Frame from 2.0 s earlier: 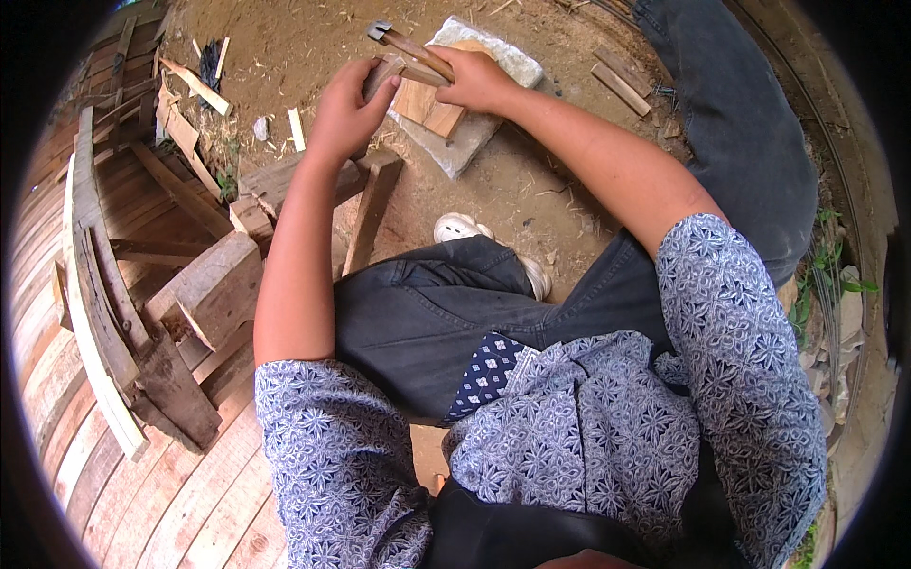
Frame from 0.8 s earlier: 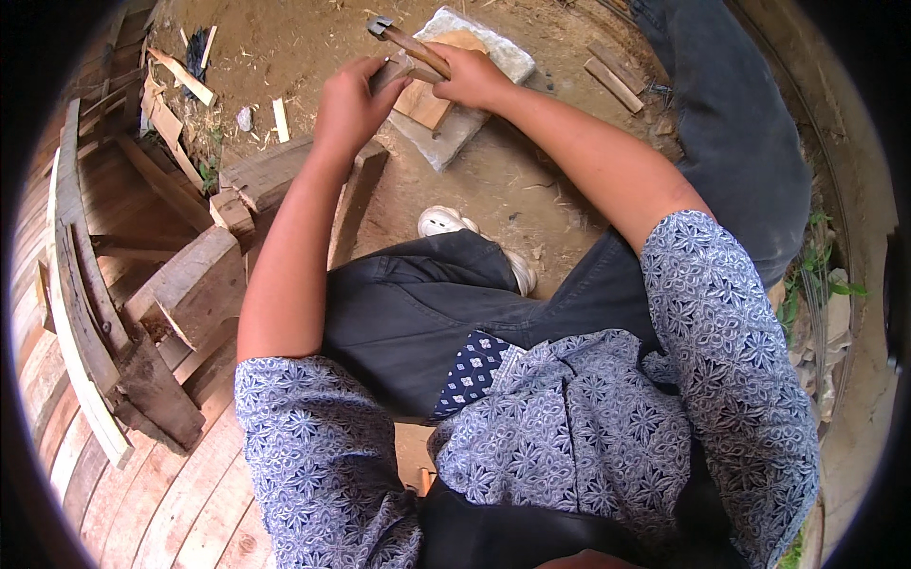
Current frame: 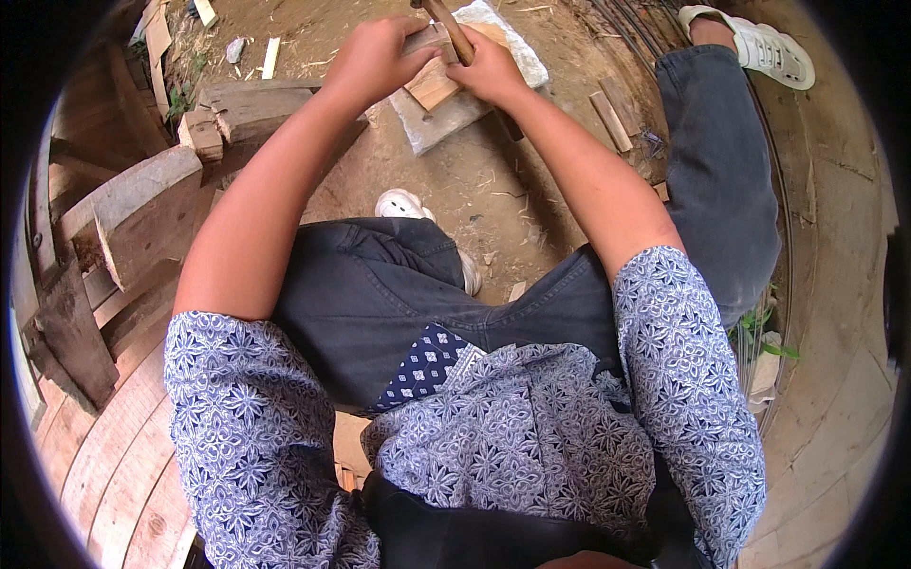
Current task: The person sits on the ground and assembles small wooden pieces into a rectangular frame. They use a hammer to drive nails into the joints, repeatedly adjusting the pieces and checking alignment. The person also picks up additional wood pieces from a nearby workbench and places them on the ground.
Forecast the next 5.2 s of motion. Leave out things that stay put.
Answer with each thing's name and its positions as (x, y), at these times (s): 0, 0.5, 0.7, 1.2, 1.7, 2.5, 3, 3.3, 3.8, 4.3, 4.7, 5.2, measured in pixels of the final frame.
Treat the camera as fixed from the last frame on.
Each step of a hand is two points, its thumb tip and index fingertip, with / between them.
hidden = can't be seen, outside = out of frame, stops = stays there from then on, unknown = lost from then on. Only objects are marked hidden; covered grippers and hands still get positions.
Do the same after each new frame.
claw hammer with wooden handle: (461, 46) (462, 44) (462, 43) (462, 43) (461, 42) (519, 39) (511, 61) (511, 49) (505, 65) (511, 58) (509, 57) (514, 52)
thin gray-brown wooden slat: (420, 41) (421, 39) (421, 39) (421, 37) (422, 39) (430, 35) (438, 31) (432, 36) stops
right hand: (446, 70)/(449, 29) (445, 67)/(449, 30) (446, 68)/(448, 30) (447, 68)/(449, 29) (446, 69)/(448, 30) (504, 57)/(503, 20) (505, 86)/(505, 38) (492, 65)/(493, 9) (495, 89)/(501, 43) (484, 84)/(492, 24) (495, 85)/(506, 29) (504, 77)/(511, 22)

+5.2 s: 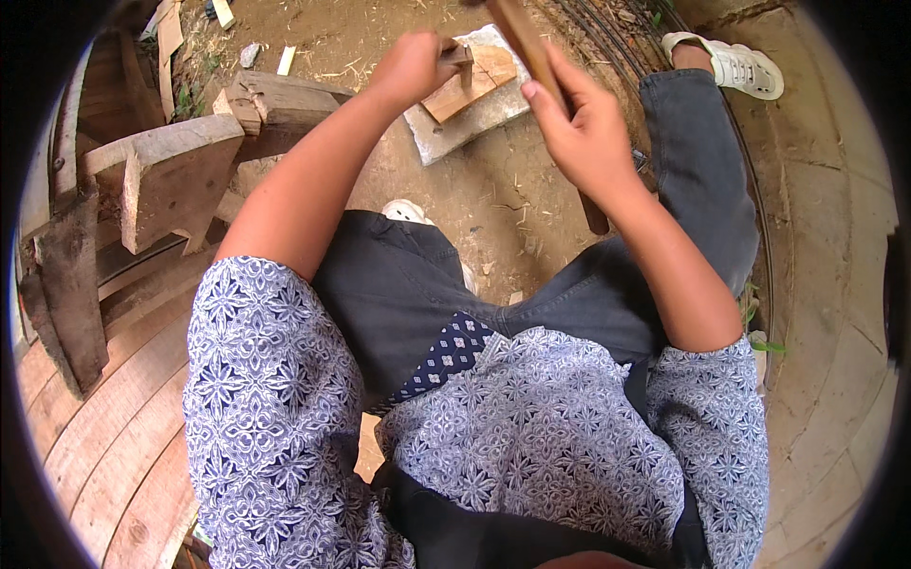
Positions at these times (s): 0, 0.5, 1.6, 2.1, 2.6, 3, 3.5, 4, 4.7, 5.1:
claw hammer with wooden handle: (538, 68) (565, 71) (629, 56) (563, 43) (545, 80) (530, 45) (553, 14) (532, 22) (565, 15) (544, 11)
thin gray-brown wooden slat: (453, 57) (434, 51) (498, 13) (454, 15) (430, 43) (428, 50) (446, 48) (452, 44) (440, 51) (440, 50)
short pale wooden stick: (465, 77) (469, 76) (560, 59) (511, 41) (454, 63) (450, 66) (455, 68) (460, 64) (450, 71) (451, 69)
left hand: (456, 67)/(453, 47) (449, 64)/(439, 44) (479, 40)/(510, 10) (458, 32)/(448, 24) (423, 55)/(414, 38) (422, 64)/(409, 52) (437, 70)/(429, 56) (436, 66)/(427, 52) (426, 75)/(417, 63) (425, 70)/(415, 60)
right hand: (529, 89)/(536, 43) (537, 79)/(547, 45) (566, 83)/(635, 18) (523, 59)/(563, 16) (531, 86)/(531, 72) (522, 64)/(521, 19) (523, 29)/outside (518, 48)/outside (536, 29)/outside (517, 35)/outside

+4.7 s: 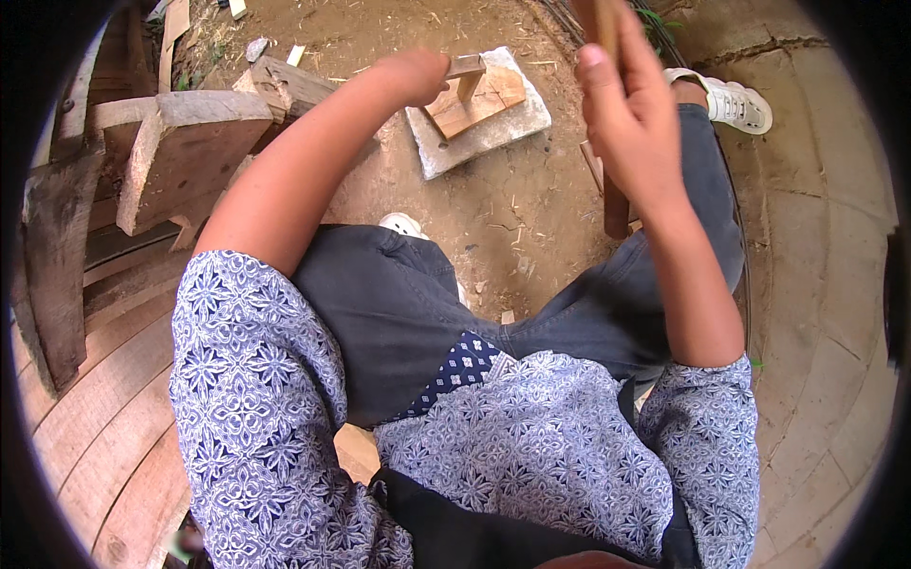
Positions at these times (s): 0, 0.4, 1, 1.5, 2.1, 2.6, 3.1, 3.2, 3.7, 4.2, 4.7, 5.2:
claw hammer with wooden handle: (605, 50) (591, 43) (535, 99) (571, 54) (612, 88) (555, 134) (578, 110) (591, 108) (608, 108) (604, 106) (598, 94) (570, 115)
thin gray-brown wooden slat: (460, 65) (460, 64) (465, 65) (457, 68) (451, 74) (463, 78) (495, 52) (503, 51) (519, 40) (524, 34) (543, 9) (479, 7)
short pale wooden stick: (467, 87) (468, 85) (475, 83) (467, 87) (466, 92) (494, 91) (535, 91) (547, 93) (561, 83) (561, 80) (565, 69) (448, 68)
left hand: (444, 88)/(435, 75) (443, 83)/(433, 72) (449, 86)/(439, 75) (442, 87)/(432, 76) (423, 78)/(425, 72) (464, 92)/(464, 67) (516, 70)/(521, 55) (521, 69)/(525, 54) (535, 56)/(538, 37) (538, 50)/(536, 29) (555, 52)/(514, 7) (477, 39)/(470, 45)
right hand: (579, 59)/(580, 27) (563, 63)/(577, 15) (544, 94)/(552, 53) (559, 79)/(564, 50) (591, 76)/(580, 65) (538, 135)/(542, 132) (537, 120)/(566, 92) (548, 122)/(577, 93) (562, 112)/(598, 86) (558, 108)/(591, 88) (550, 89)/(594, 79) (549, 100)/(559, 103)

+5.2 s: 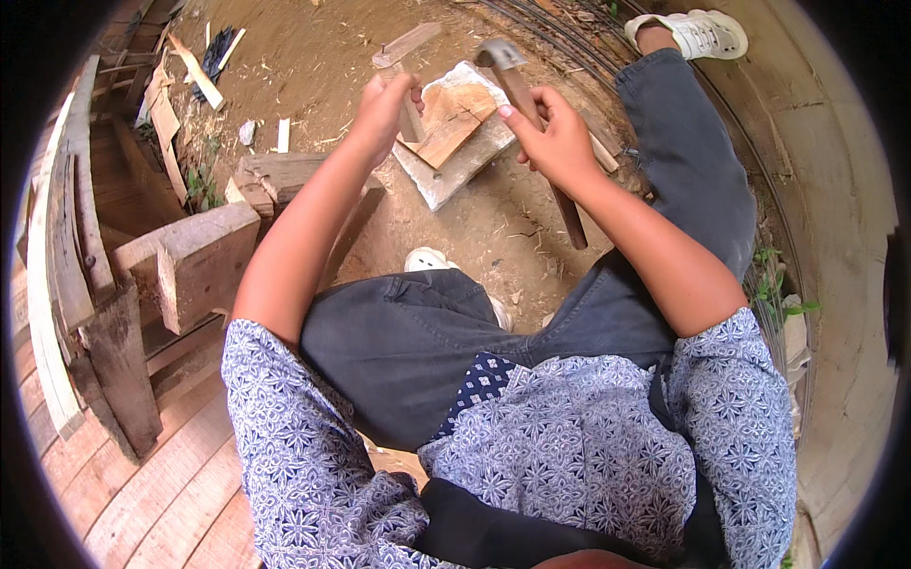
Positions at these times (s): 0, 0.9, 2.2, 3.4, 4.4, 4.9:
claw hammer with wooden handle: (528, 114) (501, 129) (535, 156) (555, 126) (551, 111) (561, 92)
thin gray-brown wooden slat: (407, 44) (445, 68) (432, 142) (450, 108) (502, 104) (522, 103)
short pale wooden stick: (406, 111) (446, 110) hidden (439, 108) (464, 98) (474, 92)
left hand: (418, 75)/(417, 82) (471, 116)/(448, 119) (468, 153)/(471, 140) (455, 117)/(439, 103) (492, 99)/(489, 88) (513, 103)/(489, 74)
right hand: (500, 109)/(516, 105) (490, 135)/(490, 122) (525, 144)/(531, 147) (535, 122)/(531, 106) (513, 115)/(521, 88) (526, 108)/(531, 65)

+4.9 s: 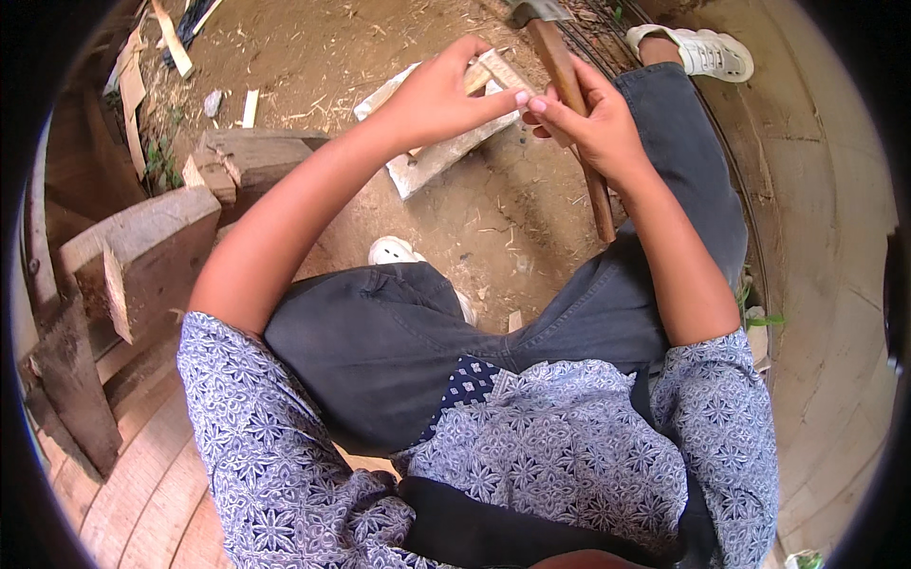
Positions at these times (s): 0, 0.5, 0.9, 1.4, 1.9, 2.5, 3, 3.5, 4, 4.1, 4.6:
claw hammer with wooden handle: (568, 92) (559, 95) (556, 97) (532, 104) (571, 161) (572, 163) (542, 146) (562, 109) (548, 92) stops
thin gray-brown wooden slat: (524, 97) (527, 102) (514, 102) (482, 114) (449, 112) (451, 114) (465, 119) (500, 131) (515, 143) stops
short pale wooden stick: (474, 78) (482, 70) (465, 76) (448, 77) (444, 83) (444, 72) (447, 81) (486, 87) (497, 101) stops
left hand: (515, 95)/(491, 62) (512, 91)/(487, 55) (504, 96)/(485, 55) (482, 91)/(449, 75) (454, 117)/(439, 66) (456, 126)/(458, 76) (461, 131)/(449, 83) (486, 127)/(466, 79) (501, 146)/(482, 94) (501, 146)/(480, 95) (498, 136)/(482, 88)
right hand: (531, 103)/(538, 58) (523, 111)/(528, 62) (514, 113)/(526, 70) (508, 102)/(510, 87) (528, 155)/(546, 162) (522, 158)/(546, 167) (532, 159)/(545, 163) (520, 119)/(539, 112) (504, 113)/(521, 86) (505, 109)/(523, 81) (508, 104)/(525, 68)

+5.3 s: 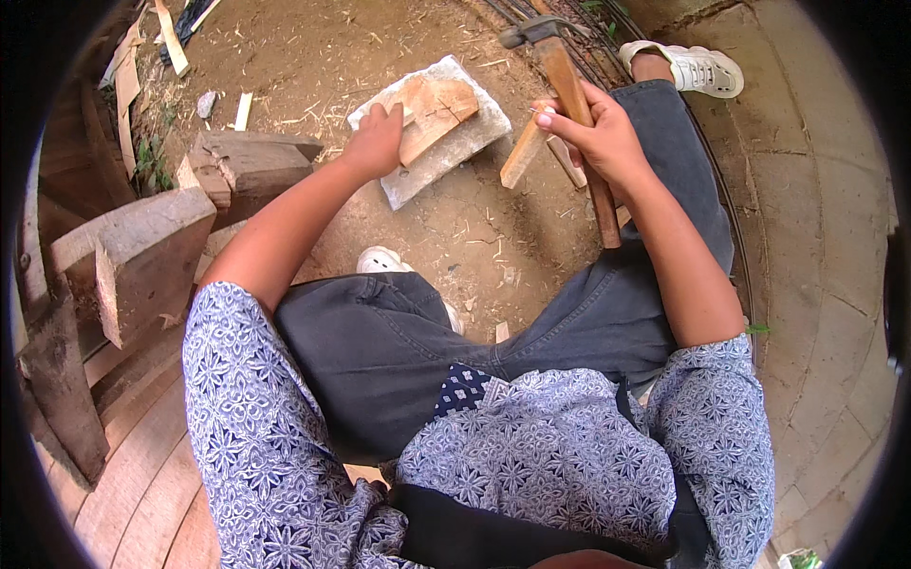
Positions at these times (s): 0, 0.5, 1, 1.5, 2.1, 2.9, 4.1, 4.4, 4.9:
claw hammer with wooden handle: (576, 108) (520, 95) (535, 124) (547, 138) (519, 134) (499, 103) (524, 92) (521, 88) (526, 115)
thin gray-brown wooden slat: (565, 159) hidden hidden hidden hidden hidden (324, 108) stops
short pale wooden stick: (522, 151) (484, 139) (443, 114) (458, 91) (441, 82) (445, 81) (470, 73) (467, 60) (428, 112)
left hand: (391, 140)/(401, 104) (419, 117)/(412, 82) (444, 131)/(429, 123) (446, 108)/(441, 89) (430, 101)/(425, 83) (429, 100)/(429, 86) (478, 78)/(467, 75) (471, 67)/(464, 60) (431, 104)/(421, 92)
right hand: (538, 115)/(546, 96) (479, 98)/(501, 97) (515, 114)/(513, 116) (528, 132)/(525, 132) (507, 130)/(509, 122) (482, 94)/(484, 63) (503, 71)/(508, 67) (503, 62)/(509, 58) (507, 109)/(504, 99)

